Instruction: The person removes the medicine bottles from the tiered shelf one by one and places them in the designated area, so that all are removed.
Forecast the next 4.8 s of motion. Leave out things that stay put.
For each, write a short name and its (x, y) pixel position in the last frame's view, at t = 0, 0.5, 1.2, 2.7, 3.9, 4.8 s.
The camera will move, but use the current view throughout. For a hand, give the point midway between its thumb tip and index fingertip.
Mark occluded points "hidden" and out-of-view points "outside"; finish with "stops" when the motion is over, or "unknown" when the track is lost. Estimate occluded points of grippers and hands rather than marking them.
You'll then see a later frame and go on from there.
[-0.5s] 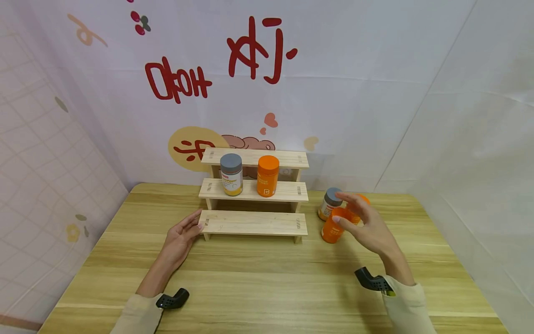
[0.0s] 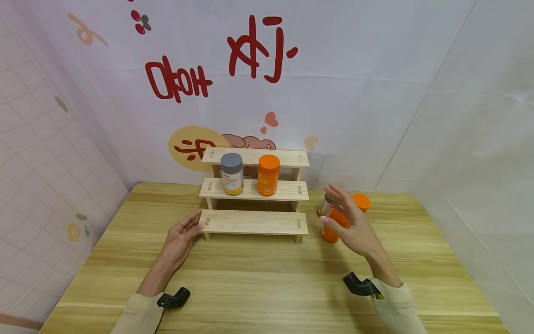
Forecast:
large orange medicine bottle: (268, 175) (268, 175) (268, 175) (280, 182) (331, 194) (365, 204)
right hand: (326, 203) (311, 201) (289, 186) (276, 182) (330, 192) (366, 206)

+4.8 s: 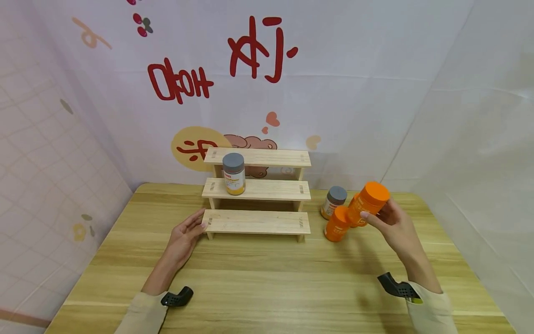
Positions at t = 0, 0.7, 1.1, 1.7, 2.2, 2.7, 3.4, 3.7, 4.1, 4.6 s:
large orange medicine bottle: (367, 203) (378, 215) (369, 225) (362, 228) stops
right hand: (368, 205) (377, 216) (369, 226) (364, 230) (367, 220) (368, 207) (341, 210) (329, 210) (310, 203) (275, 189)

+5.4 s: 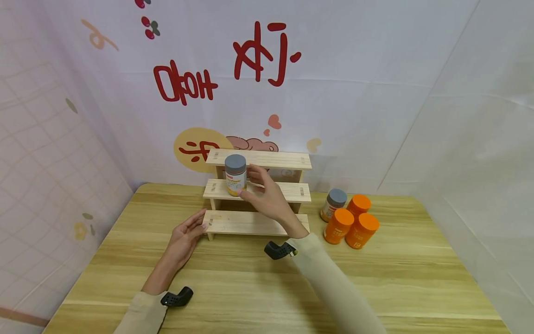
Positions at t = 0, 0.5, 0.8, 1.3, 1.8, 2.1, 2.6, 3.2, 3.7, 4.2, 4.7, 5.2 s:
white bottle with gray cap: (235, 174) (236, 174) (237, 174) (241, 174) (251, 180) (261, 188) (276, 191) (295, 200) (310, 214) (330, 231) (349, 246) (354, 251)
right hand: (241, 178) (232, 175) (233, 175) (236, 175) (245, 181) (256, 189) (272, 193) (292, 201) (309, 216) (328, 233) (347, 247) (353, 252)

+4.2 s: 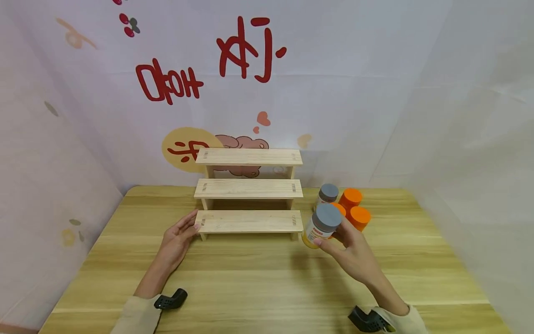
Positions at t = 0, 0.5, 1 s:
white bottle with gray cap: (322, 225) (342, 240) (347, 244)
right hand: (320, 228) (340, 241) (346, 245)

